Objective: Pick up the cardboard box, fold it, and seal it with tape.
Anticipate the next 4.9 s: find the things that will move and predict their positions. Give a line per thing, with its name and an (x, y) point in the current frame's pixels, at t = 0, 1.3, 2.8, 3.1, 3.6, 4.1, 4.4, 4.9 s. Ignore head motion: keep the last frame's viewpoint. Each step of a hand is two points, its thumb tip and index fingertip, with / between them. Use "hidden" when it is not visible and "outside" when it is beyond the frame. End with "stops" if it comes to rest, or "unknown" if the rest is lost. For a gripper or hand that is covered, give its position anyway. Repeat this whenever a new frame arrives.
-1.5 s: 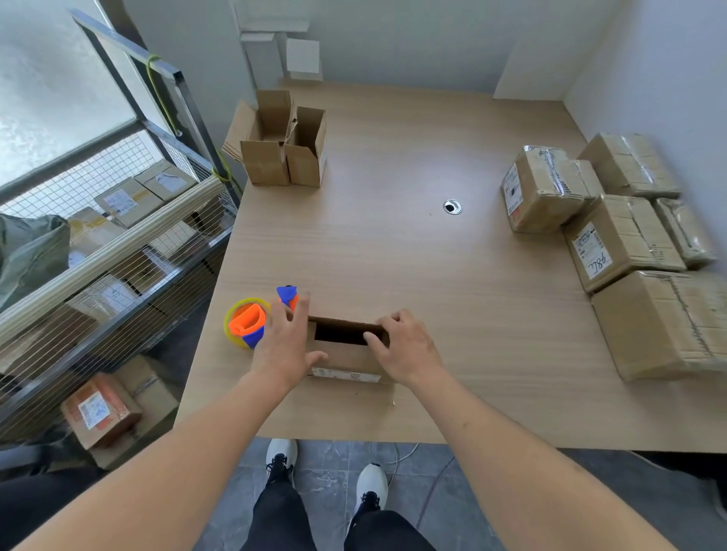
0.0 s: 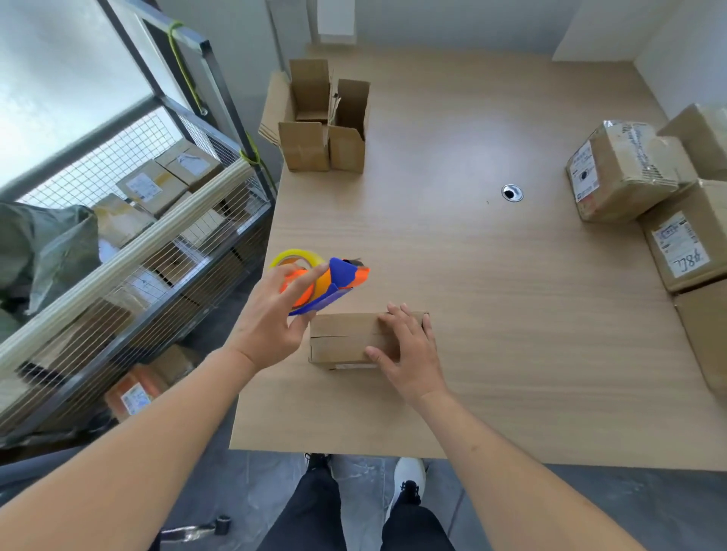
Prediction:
small oblong cardboard box: (366, 341) (391, 357) (391, 357) (391, 357) (391, 357) (378, 356) (385, 357) (369, 351)
blue and orange tape dispenser: (320, 283) (346, 333) (351, 338) (352, 337) (352, 337) (353, 339) (361, 354) (278, 361)
left hand: (311, 312)/(321, 265) (309, 355)/(358, 307) (344, 361)/(340, 296) (344, 359)/(342, 295) (344, 360)/(343, 297) (348, 359)/(349, 293) (357, 360)/(385, 320) (275, 350)/(312, 331)
right hand: (369, 348)/(380, 319) (385, 323)/(378, 321) (459, 330)/(458, 335) (452, 330)/(450, 334) (431, 333)/(440, 310) (408, 322)/(403, 307) stops

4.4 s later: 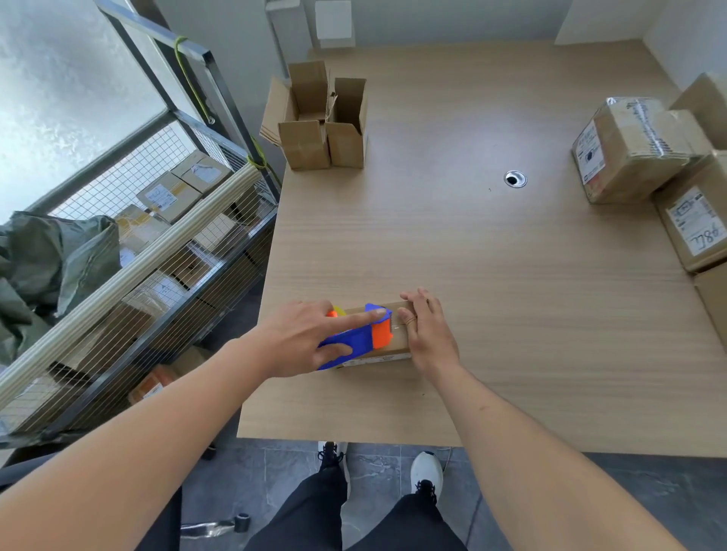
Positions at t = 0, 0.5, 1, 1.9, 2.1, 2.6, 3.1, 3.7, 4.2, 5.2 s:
small oblong cardboard box: (381, 341) (365, 336) (363, 334) (379, 321) (378, 321) (381, 312) (361, 289) (366, 293) stops
blue and orange tape dispenser: (352, 334) (274, 344) (265, 344) (279, 357) (274, 365) (264, 312) (271, 296) (290, 331) (321, 337) (281, 354)
left hand: (350, 342)/(376, 301) (272, 335)/(307, 315) (265, 333)/(294, 312) (281, 341)/(308, 321) (285, 343)/(312, 332) (262, 318)/(273, 267) (265, 317)/(274, 242) (282, 355)/(292, 266) (309, 348)/(338, 288) (276, 349)/(312, 322)
right hand: (406, 307)/(400, 297) (404, 306)/(400, 297) (407, 328)/(401, 296) (333, 333)/(369, 285) (331, 339)/(367, 288) (333, 351)/(358, 284) (368, 343)/(352, 292) (331, 314)/(329, 313) (365, 301)/(359, 301) (410, 330)/(410, 330)

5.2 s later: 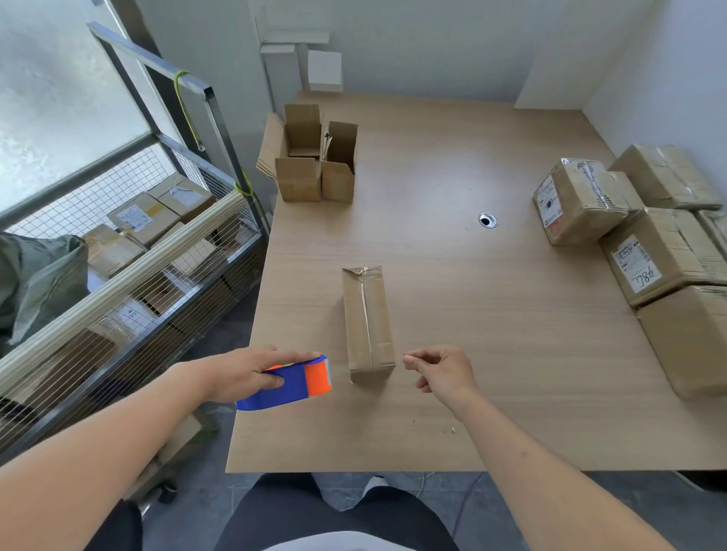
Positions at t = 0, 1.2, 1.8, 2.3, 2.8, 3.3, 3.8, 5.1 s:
small oblong cardboard box: (368, 323) (356, 318) (347, 314) (350, 316) (347, 316) (345, 315) (346, 315) (360, 325)
blue and orange tape dispenser: (286, 383) (307, 367) (304, 371) (297, 384) (299, 382) (307, 379) (300, 378) (265, 326)
left hand: (280, 378)/(318, 351) (306, 360)/(337, 334) (303, 364)/(331, 335) (291, 380)/(319, 347) (298, 378)/(322, 343) (309, 368)/(327, 342) (300, 368)/(310, 339) (255, 336)/(259, 283)
right hand: (406, 359)/(406, 359) (366, 357)/(375, 333) (361, 370)/(362, 326) (383, 366)/(365, 328) (347, 371)/(362, 324) (346, 367)/(363, 326) (344, 366)/(361, 329) (378, 338)/(366, 323)

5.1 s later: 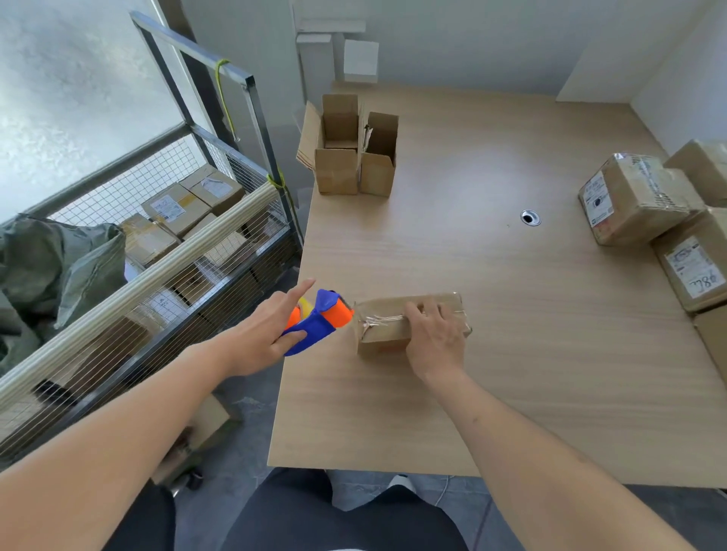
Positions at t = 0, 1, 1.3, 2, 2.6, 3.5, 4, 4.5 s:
small oblong cardboard box: (407, 323) (388, 296) stops
blue and orange tape dispenser: (315, 320) (315, 308) (323, 316) (331, 336) (340, 334) (349, 345) (315, 336) (308, 335)
left hand: (304, 331)/(310, 277) (300, 330)/(315, 261) (303, 338)/(327, 269) (311, 353)/(336, 284) (320, 351)/(347, 282) (343, 340)/(374, 309) (308, 326)/(341, 309) (306, 323)/(336, 306)
right hand: (425, 337)/(412, 321) (351, 310)/(352, 310) (355, 329)/(358, 324) (368, 337)/(368, 336) (376, 324)/(376, 333) (398, 333)/(397, 335) (422, 338)/(423, 339) (416, 342)/(417, 342)

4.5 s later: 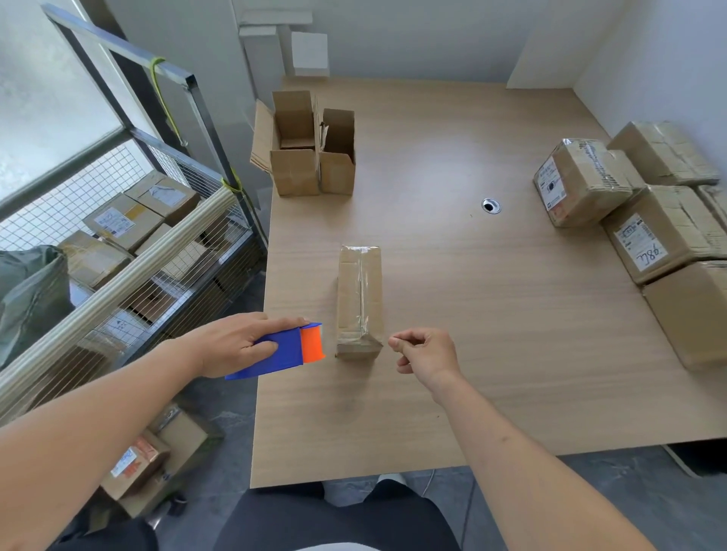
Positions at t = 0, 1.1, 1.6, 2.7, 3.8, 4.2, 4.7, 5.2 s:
small oblong cardboard box: (360, 301) (358, 293) (353, 290) (347, 290) (350, 293) (351, 293) (357, 294) (358, 295)
blue and orange tape dispenser: (279, 350) (299, 346) (303, 349) (288, 363) (311, 356) (318, 351) (279, 364) (279, 364)
left hand: (276, 338)/(306, 317) (298, 329)/(327, 305) (299, 333)/(327, 307) (277, 353)/(304, 325) (310, 349)/(315, 316) (321, 362)/(322, 327) (354, 355)/(356, 329) (352, 356)/(356, 327)
right hand: (392, 343)/(392, 343) (371, 346)/(376, 332) (350, 348)/(378, 327) (343, 334)/(366, 291) (340, 340)/(366, 292) (335, 352)/(368, 292) (377, 347)/(372, 299) (383, 344)/(387, 313)

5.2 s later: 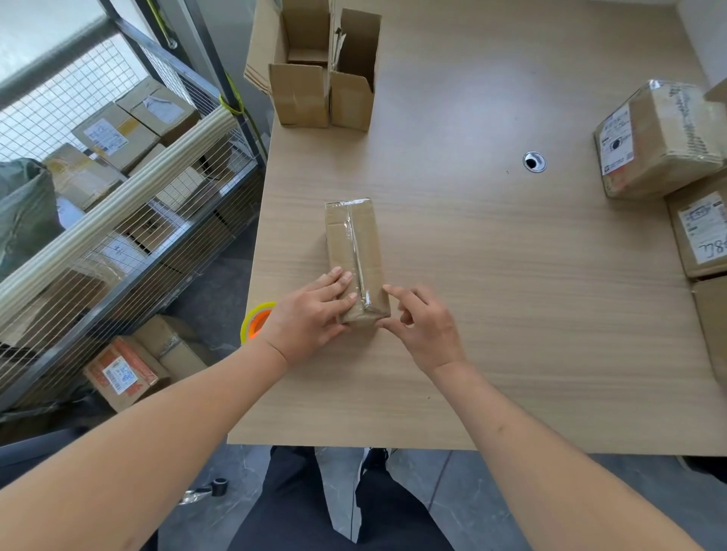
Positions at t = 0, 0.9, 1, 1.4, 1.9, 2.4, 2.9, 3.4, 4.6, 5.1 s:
small oblong cardboard box: (356, 261) (383, 260) (389, 263) (406, 282) (419, 311) (419, 319) (402, 306) (401, 304) (403, 305) (393, 295)
left hand: (342, 329)/(350, 298) (366, 325)/(378, 295) (376, 332)/(387, 297) (391, 306)/(423, 299) (397, 305)/(404, 272) (401, 343)/(407, 303) (385, 369)/(398, 301) (375, 367)/(397, 296) (355, 322)/(375, 279) (340, 289)/(360, 243)
right hand: (377, 321)/(387, 286) (420, 316)/(413, 305) (432, 315)/(426, 301) (433, 333)/(454, 291) (465, 340)/(472, 280) (439, 353)/(441, 289) (412, 373)/(417, 319) (411, 362)/(413, 318) (363, 360)/(422, 288) (359, 326)/(416, 268)

